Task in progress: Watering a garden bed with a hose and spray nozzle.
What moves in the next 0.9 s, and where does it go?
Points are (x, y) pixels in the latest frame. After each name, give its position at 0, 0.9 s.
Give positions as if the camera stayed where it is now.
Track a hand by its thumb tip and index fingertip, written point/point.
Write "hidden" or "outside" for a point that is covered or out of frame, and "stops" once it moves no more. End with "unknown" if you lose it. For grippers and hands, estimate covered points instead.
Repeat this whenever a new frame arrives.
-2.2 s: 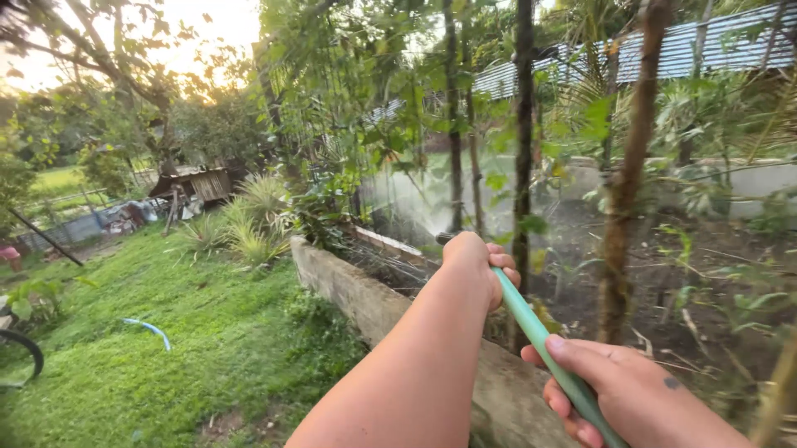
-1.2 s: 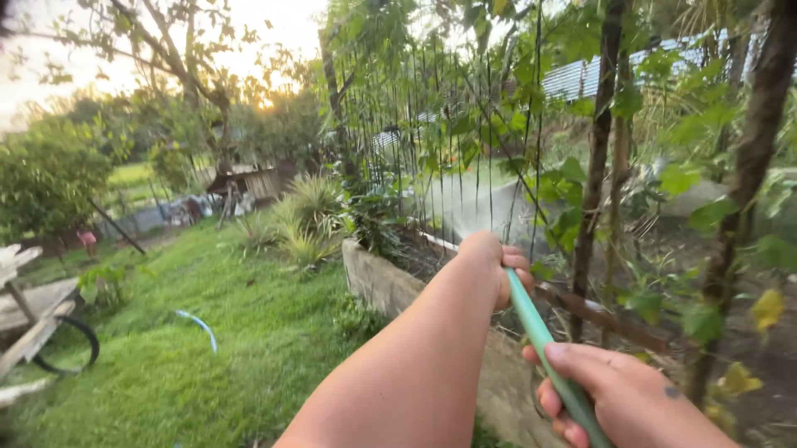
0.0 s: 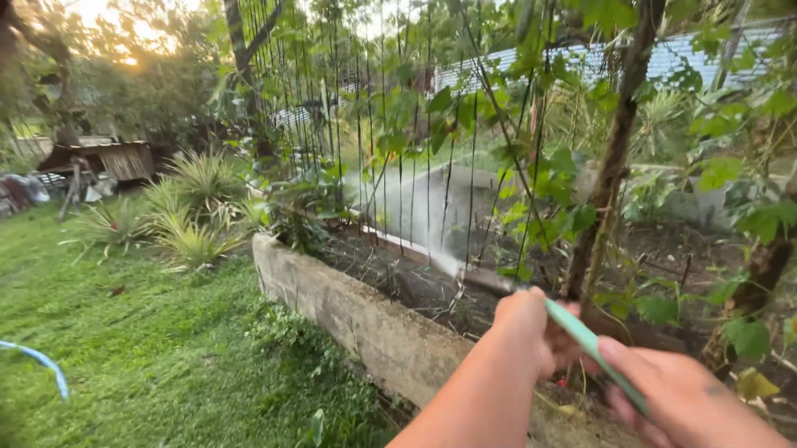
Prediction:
green garden hose with black spray nozzle: (560, 317) (543, 342)
left hand: (526, 295)/(547, 304) (538, 306)/(542, 329)
right hand: (597, 348)/(599, 391) (568, 366)/(569, 392)

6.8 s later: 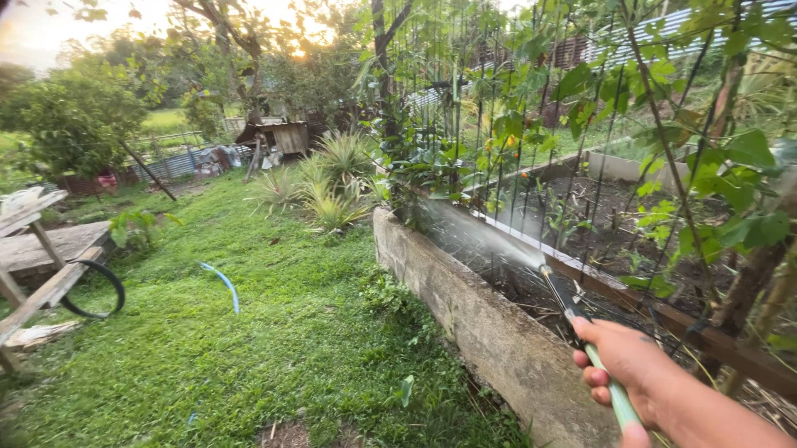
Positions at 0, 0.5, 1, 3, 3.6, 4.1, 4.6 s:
green garden hose with black spray nozzle: (590, 351) (630, 340) (680, 337) (786, 373) (763, 390) (756, 393) (766, 415)
right hand: (576, 323)/(574, 338) (606, 295)/(604, 307) (653, 286)/(650, 300) (756, 311)/(743, 322) (743, 334)/(728, 352) (737, 334)/(721, 349) (759, 369)/(754, 404)

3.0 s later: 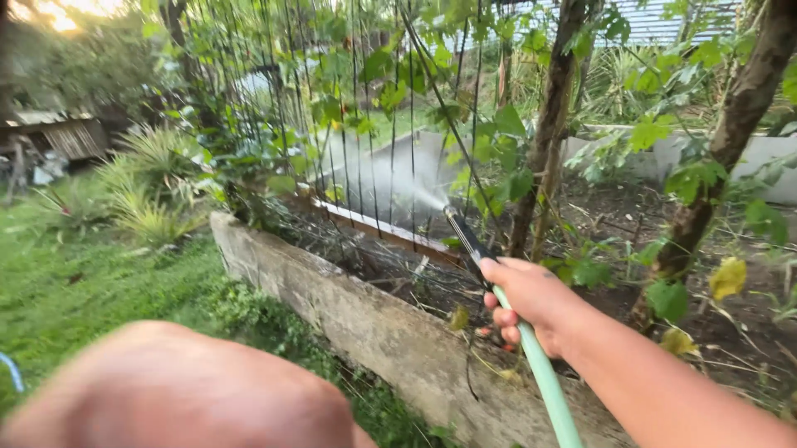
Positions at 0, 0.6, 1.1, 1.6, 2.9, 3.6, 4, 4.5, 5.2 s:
green garden hose with black spray nozzle: (508, 309) (498, 326) (497, 329) (501, 346) (537, 265) (577, 237) (574, 227) (568, 189) (585, 212)
right hand: (485, 264)/(482, 274) (482, 284)/(475, 301) (478, 285)/(470, 301) (494, 310)/(490, 341) (534, 208)/(529, 226) (567, 176)/(559, 195) (565, 166)/(558, 186) (551, 128)/(546, 145) (566, 148)/(572, 177)

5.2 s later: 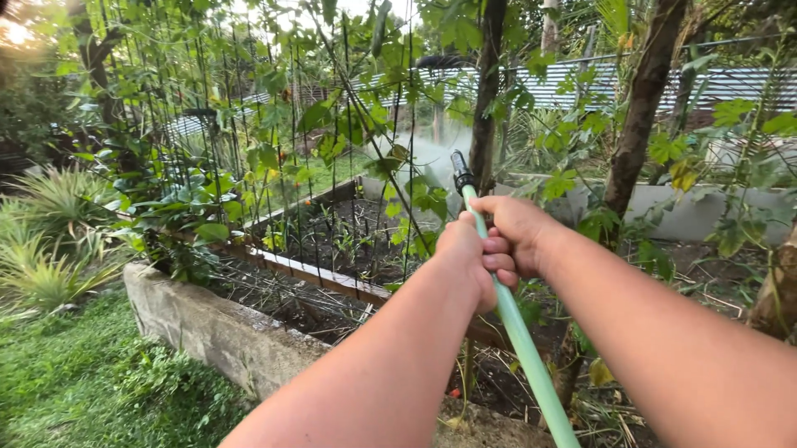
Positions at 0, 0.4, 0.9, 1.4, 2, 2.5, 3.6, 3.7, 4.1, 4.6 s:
green garden hose with black spray nozzle: (491, 261) (467, 267) (442, 264) (433, 255) (435, 265) (394, 319) (364, 328) (364, 325) (360, 342) (358, 320)
left hand: (466, 210)/(487, 236) (449, 210)/(465, 233) (428, 207)/(439, 230) (418, 201)/(430, 222) (414, 224)/(428, 252) (375, 296)/(394, 327) (347, 310)/(362, 347) (351, 303)/(361, 341) (352, 314)/(356, 356) (350, 299)/(356, 332)
right hand: (472, 200)/(478, 228) (453, 202)/(470, 227) (433, 199)/(439, 222) (423, 193)/(426, 215) (418, 223)/(424, 240) (380, 290)/(389, 315) (354, 307)/(355, 332) (359, 297)/(358, 320) (360, 311)/(356, 328) (356, 293)/(355, 315)

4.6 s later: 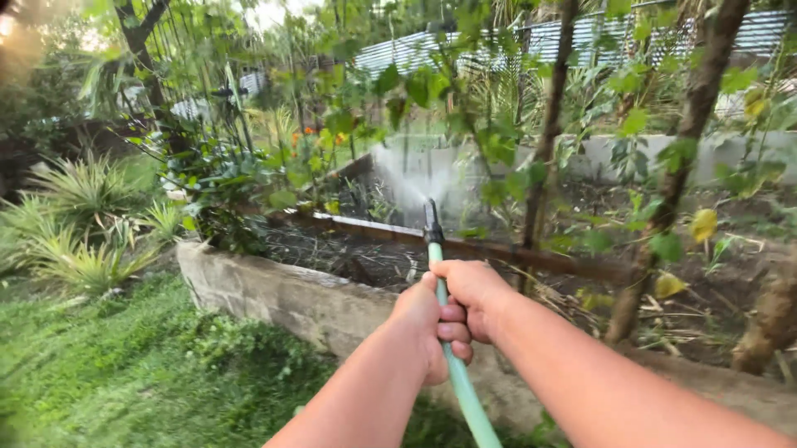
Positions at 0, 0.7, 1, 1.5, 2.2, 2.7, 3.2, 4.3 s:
green garden hose with black spray nozzle: (441, 292) (401, 258) (428, 278) (446, 294) (469, 305) (501, 296) (474, 300) (522, 296)
left hand: (429, 273)/(445, 304) (397, 230)/(400, 261) (419, 255)/(429, 286) (436, 275)/(449, 304) (457, 293)/(475, 324) (494, 316)/(525, 352) (454, 279)/(487, 313) (496, 263)/(527, 296)
right hand: (433, 267)/(436, 289) (401, 231)/(400, 245) (424, 251)/(424, 270) (440, 268)/(448, 290) (465, 282)/(468, 310) (498, 247)/(478, 271) (476, 254)/(467, 280) (499, 206)/(486, 219)

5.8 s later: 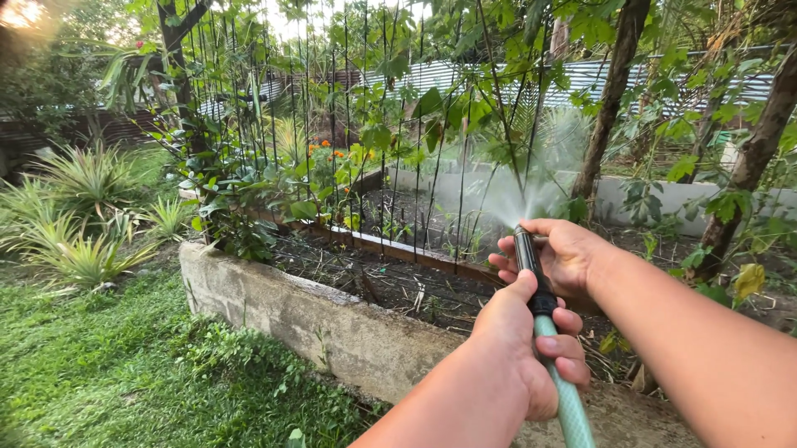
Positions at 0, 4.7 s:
green garden hose with black spray nozzle: (544, 326) (416, 291)
right hand: (521, 225)/(504, 245) (397, 237)/(396, 247)

